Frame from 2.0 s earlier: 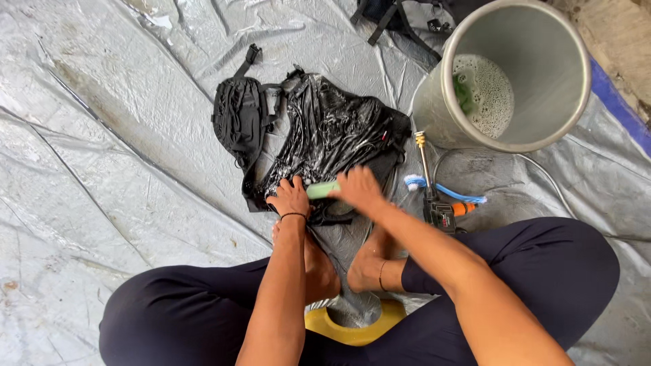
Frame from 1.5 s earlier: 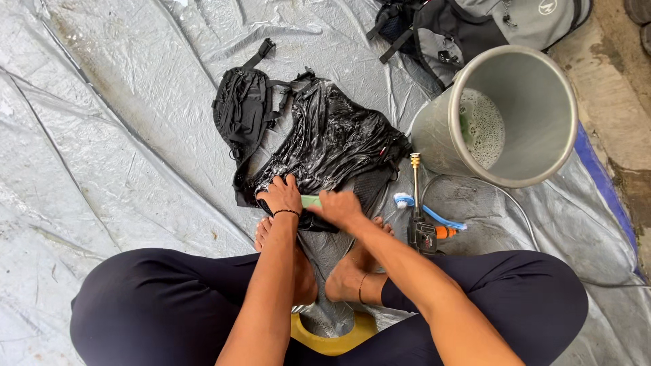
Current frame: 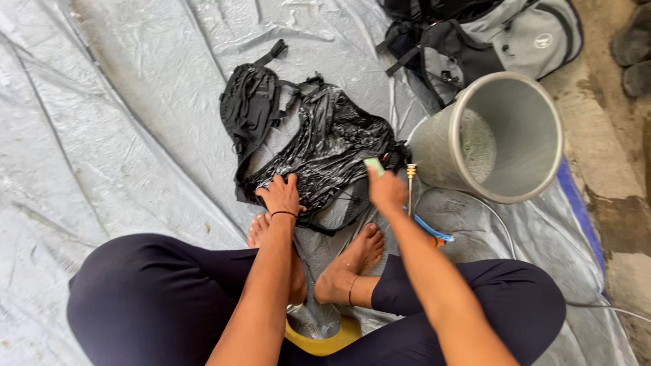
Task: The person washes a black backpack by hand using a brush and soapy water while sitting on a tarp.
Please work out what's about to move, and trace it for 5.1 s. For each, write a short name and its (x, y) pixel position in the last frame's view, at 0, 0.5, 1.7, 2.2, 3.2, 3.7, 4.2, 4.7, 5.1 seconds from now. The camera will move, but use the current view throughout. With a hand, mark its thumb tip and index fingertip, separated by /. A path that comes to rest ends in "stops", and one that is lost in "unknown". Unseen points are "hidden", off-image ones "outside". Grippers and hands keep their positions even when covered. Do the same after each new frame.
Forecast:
black backpack: (315, 145) (315, 144) (353, 140) (461, 163) (406, 102) (341, 139) (347, 137) (343, 138) (340, 136)
light green scrub brush: (375, 167) (377, 155) (405, 114) (589, 113) (483, 17) (377, 162) (385, 153) (402, 168) (384, 180)
left hand: (299, 200)/(292, 186) (300, 197)/(291, 183) (358, 123)/(348, 130) (425, 203)/(421, 184) (425, 164)/(427, 158) (323, 199)/(327, 189) (332, 177)/(329, 181) (340, 168)/(339, 156) (330, 160)/(317, 140)
right hand: (370, 168)/(384, 183) (373, 155)/(396, 163) (377, 137)/(385, 138) (535, 124)/(536, 134) (457, 48)/(462, 56) (368, 175)/(370, 187) (372, 165)/(369, 177) (388, 162)/(379, 174) (371, 169)/(362, 182)

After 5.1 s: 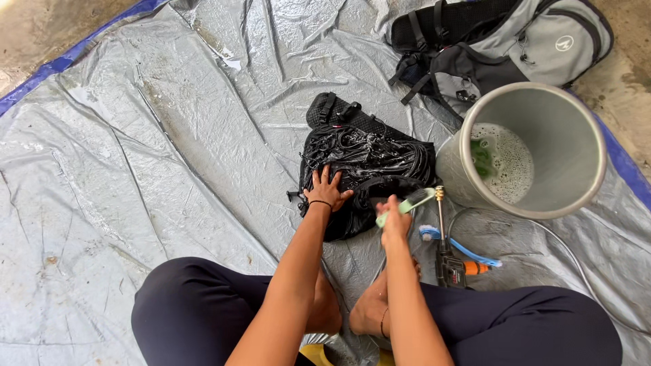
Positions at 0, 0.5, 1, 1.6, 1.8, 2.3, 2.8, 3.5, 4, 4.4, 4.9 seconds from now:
black backpack: (361, 166) (339, 148) (346, 160) (351, 197) (350, 189) (338, 162) (328, 145) stops
light green scrub brush: (409, 204) (368, 192) (401, 196) (410, 187) (417, 192) (421, 152) (483, 90) hidden hidden hidden (505, 134)
left hand: (352, 189)/(341, 172) (315, 154)/(294, 154) (326, 138)/(321, 134) (346, 165)/(344, 150) (343, 163)/(333, 119) (293, 108)/(291, 112) (350, 178)/(353, 168) (356, 177)/(345, 149) (388, 228)/(377, 202) (354, 222)/(351, 204) (321, 221)/(314, 207)
right hand: (395, 195)/(386, 208) (343, 213)/(354, 219) (382, 207)/(388, 219) (394, 201)/(399, 204) (409, 211)/(410, 211) (416, 172)/(416, 172) (468, 110)/(476, 115) (467, 179)/(473, 180) (465, 187)/(467, 185) (461, 179)/(477, 179) (520, 142)/(521, 158)

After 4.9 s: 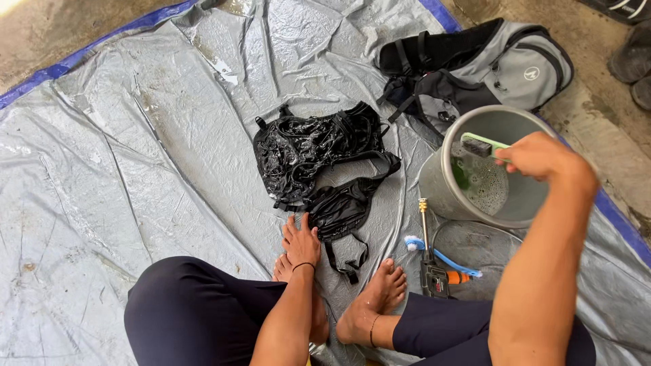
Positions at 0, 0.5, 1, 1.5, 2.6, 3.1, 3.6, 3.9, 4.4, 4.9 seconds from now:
light green scrub brush: (483, 145) (327, 223) (326, 233) (342, 214) (324, 217) (325, 228) (336, 206) (325, 229) (350, 232) (371, 202)
left hand: (314, 229)/(306, 215) (316, 232)/(307, 214) (324, 240)/(301, 213) (327, 239)/(306, 211) (329, 241)/(307, 215) (326, 241)/(307, 215) (330, 241)/(309, 217) (327, 241)/(308, 216) (330, 242)/(309, 216) (332, 240)/(295, 219)
right hand: (496, 153)/(498, 167) (331, 234)/(345, 218) (326, 244)/(341, 238) (341, 224)/(361, 223) (321, 229)/(336, 234) (323, 237)/(341, 242) (337, 220)/(355, 218) (326, 238)/(344, 240) (349, 244)/(365, 250) (368, 207)/(382, 222)

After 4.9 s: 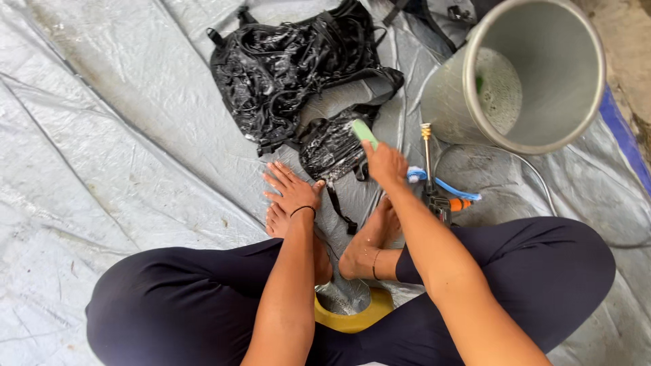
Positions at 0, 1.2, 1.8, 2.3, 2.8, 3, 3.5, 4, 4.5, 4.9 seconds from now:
light green scrub brush: (364, 134) (332, 148) (542, 31) (492, 104) (411, 133) (341, 154) (333, 178) (330, 175) (337, 127) (348, 117)
left hand: (324, 182)/(278, 163) (323, 182)/(278, 163) (326, 180)/(277, 162) (324, 182)/(298, 150) (326, 184)/(297, 152) (323, 184)/(296, 152) stops
right hand: (362, 142)/(376, 156) (330, 162)/(354, 160) (540, 40)/(584, 54) (487, 99)/(509, 120) (418, 116)/(467, 145) (343, 162)/(362, 157) (337, 196)/(353, 189) (335, 187)/(354, 181) (338, 142)/(358, 144) (345, 132)/(360, 143)

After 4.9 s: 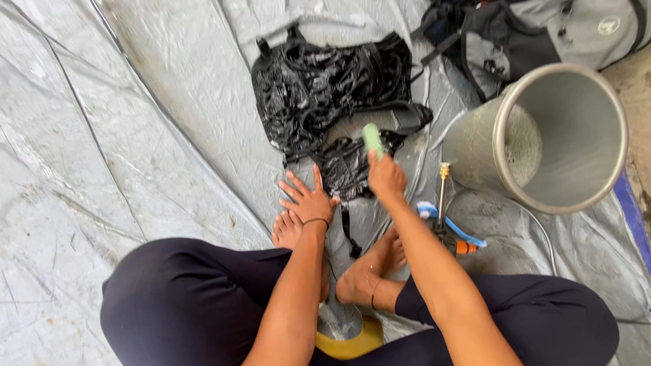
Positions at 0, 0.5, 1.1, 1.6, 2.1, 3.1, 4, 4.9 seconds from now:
light green scrub brush: (373, 141) (328, 185) (365, 160) (360, 184) (345, 185) (356, 164) (370, 169) (390, 153)
left hand: (337, 200)/(313, 166) (335, 201)/(295, 173) (338, 202)/(317, 164) (337, 201)/(317, 164) (339, 201)/(317, 166) (339, 199)/(316, 165) (347, 222)/(342, 192) (361, 229)/(348, 205)
right hand: (368, 155)/(380, 168) (332, 195)/(351, 193) (359, 174)/(373, 186) (354, 200)/(376, 204) (343, 199)/(362, 205) (359, 178)/(378, 180) (369, 184)/(384, 193) (388, 162)/(405, 178)

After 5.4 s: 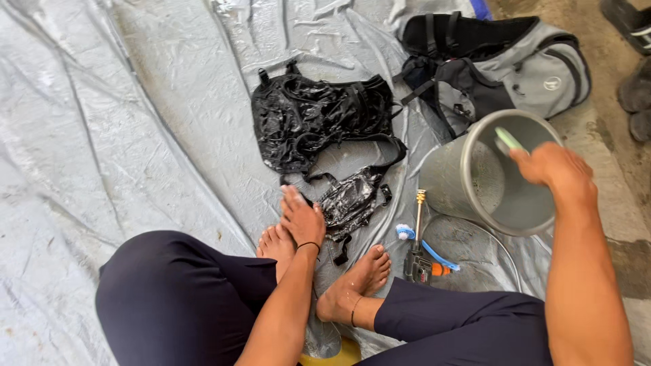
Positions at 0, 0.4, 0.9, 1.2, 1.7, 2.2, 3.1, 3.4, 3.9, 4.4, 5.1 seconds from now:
light green scrub brush: (509, 141) (490, 151) (464, 166) (335, 197) (317, 212) (325, 198) (338, 189) (334, 206) (341, 218) (335, 201) (333, 200)
left hand: (315, 204)/(288, 186) (315, 201)/(315, 197) (309, 201)/(296, 173) (300, 191)/(307, 177) (307, 209)/(305, 174) (326, 226)/(304, 177) (323, 229)/(321, 178) (324, 219)/(329, 180) (330, 205)/(326, 173) (325, 202)/(324, 181) (331, 211)/(323, 175)
right hand: (512, 149)/(542, 161) (468, 196)/(472, 207) (477, 161)/(507, 188) (341, 206)/(356, 199) (323, 210)/(335, 208) (331, 204)/(347, 204) (346, 197)/(359, 203) (341, 207)/(352, 220) (348, 209)/(362, 222) (347, 197)/(355, 217) (341, 193)/(352, 217)

